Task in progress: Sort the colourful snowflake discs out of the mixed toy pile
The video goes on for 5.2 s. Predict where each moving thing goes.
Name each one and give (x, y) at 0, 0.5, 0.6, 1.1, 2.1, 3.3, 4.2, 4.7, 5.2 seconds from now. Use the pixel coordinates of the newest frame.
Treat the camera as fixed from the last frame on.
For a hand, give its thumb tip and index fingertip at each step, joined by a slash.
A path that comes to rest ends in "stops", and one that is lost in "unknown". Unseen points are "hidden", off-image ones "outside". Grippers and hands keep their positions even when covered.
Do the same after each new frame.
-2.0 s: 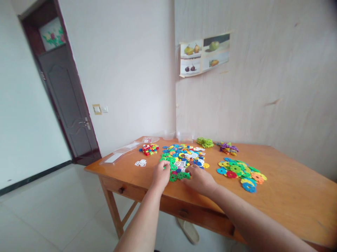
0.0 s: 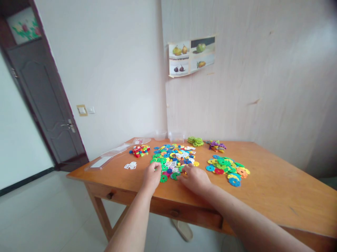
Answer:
green snowflake disc: (175, 176) (176, 175) (177, 175) (189, 170) (217, 163) hidden hidden hidden hidden
green snowflake disc: (164, 178) (164, 178) (164, 178) (164, 178) (164, 178) (168, 190) (224, 161) (225, 165) hidden
right hand: (180, 176)/(184, 174) (176, 178)/(182, 176) (178, 178)/(182, 176) (190, 170)/(192, 175) (215, 164)/(217, 168) (167, 202)/(172, 196) (227, 162)/(226, 165) (222, 166)/(222, 165) unknown

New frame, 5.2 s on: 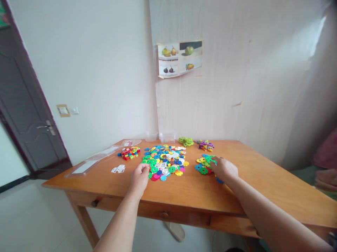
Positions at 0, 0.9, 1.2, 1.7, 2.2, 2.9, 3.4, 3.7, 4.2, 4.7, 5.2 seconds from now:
white plastic grid piece: hidden (160, 167) (160, 167) (160, 167) (157, 165) (123, 158) (122, 163) (122, 166) stops
white plastic grid piece: hidden hidden hidden hidden hidden (164, 167) (164, 167) (164, 167) (164, 167) (163, 165) (158, 158)
left hand: (148, 168)/(149, 167) (140, 168)/(139, 164) (139, 167)/(138, 164) (153, 165)/(154, 162) (157, 168)/(155, 167) (121, 162)/(120, 160) unknown

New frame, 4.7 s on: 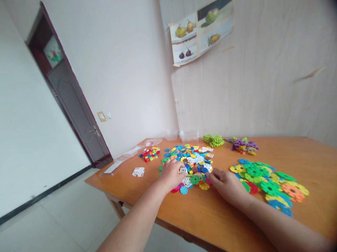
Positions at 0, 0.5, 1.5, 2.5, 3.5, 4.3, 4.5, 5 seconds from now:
white plastic grid piece: (183, 170) (177, 163) (139, 170) (140, 171) hidden hidden hidden hidden
white plastic grid piece: hidden (182, 170) (182, 170) (182, 169) (145, 161) (142, 170) stops
left hand: (185, 174)/(184, 170) (180, 165)/(180, 162) (137, 168)/(136, 166) (184, 172)/(182, 169) (145, 161)/(145, 161) (138, 170)/(142, 169) (139, 170)/(143, 169) (164, 175)/(166, 173)

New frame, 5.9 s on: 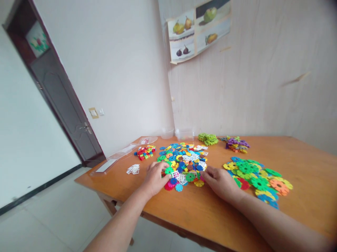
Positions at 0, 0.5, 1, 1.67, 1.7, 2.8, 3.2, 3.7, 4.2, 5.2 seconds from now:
green snowflake disc: (169, 170) (171, 165) (200, 172) (205, 182) (205, 182) (241, 168) hidden hidden hidden hidden
green snowflake disc: hidden hidden hidden hidden hidden (164, 167) (164, 167) (164, 167) (159, 165) (185, 168)
left hand: (168, 176)/(169, 169) (170, 165)/(172, 162) (201, 171)/(198, 162) (163, 161)/(162, 159) (161, 161)/(160, 159) (166, 166)/(165, 167) (166, 167)/(165, 168) (166, 167)/(165, 168) (163, 162)/(163, 163) (169, 166)/(168, 167)
right hand: (203, 173)/(210, 181) (203, 171)/(205, 176) (204, 176)/(200, 172) (203, 186)/(209, 181) (203, 186)/(209, 182) (247, 173)/(238, 165) (238, 170)/(235, 162) (246, 169)/(241, 162) (233, 165)/(232, 157) (185, 174)/(188, 166)

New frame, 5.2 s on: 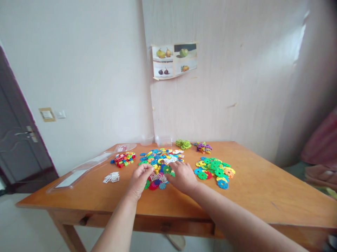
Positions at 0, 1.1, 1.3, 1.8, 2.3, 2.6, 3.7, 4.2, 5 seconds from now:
green snowflake disc: (167, 169) (215, 164) (215, 165) hidden hidden hidden hidden hidden hidden
green snowflake disc: (146, 184) (146, 184) (146, 184) (146, 184) (146, 184) (145, 184) (198, 160) (208, 163) hidden
left hand: (153, 168)/(152, 170) (143, 165)/(142, 169) (141, 165)/(141, 169) (135, 163)/(139, 167) (126, 165)/(134, 167) (127, 165)/(133, 168) (140, 171)/(139, 170) (141, 172)/(138, 171) (142, 174)/(143, 173)
right hand: (167, 175)/(169, 168) (214, 166)/(216, 164) (215, 167)/(214, 165) (191, 172)/(190, 169) (147, 188)/(152, 183) (143, 188)/(150, 184) (200, 157)/(202, 163) (209, 163)/(212, 167) (203, 164)/(204, 167)

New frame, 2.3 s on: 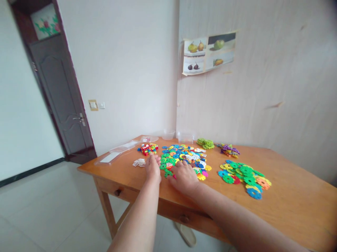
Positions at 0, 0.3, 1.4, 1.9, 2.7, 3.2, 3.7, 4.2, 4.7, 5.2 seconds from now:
green snowflake disc: (168, 173) (168, 173) (223, 161) (234, 166) hidden hidden hidden hidden hidden hidden
green snowflake disc: hidden hidden hidden hidden (165, 161) (163, 160) (182, 170) (185, 177) (212, 162) (239, 168)
left hand: (152, 153)/(157, 156) (152, 153)/(157, 157) (162, 161)/(161, 160) (163, 162)/(160, 160) (164, 164)/(164, 163) (161, 158)/(162, 157) (181, 168)/(178, 164) (184, 173)/(182, 169) (176, 161)/(175, 161) (170, 157)/(168, 160)
right hand: (169, 177)/(173, 174) (165, 176)/(171, 174) (226, 158)/(227, 164) (236, 166)/(239, 172) (228, 166)/(229, 169) (223, 166)/(223, 170) (193, 178)/(192, 168) (186, 182)/(187, 174) (211, 165)/(214, 162) (232, 166)/(237, 167)

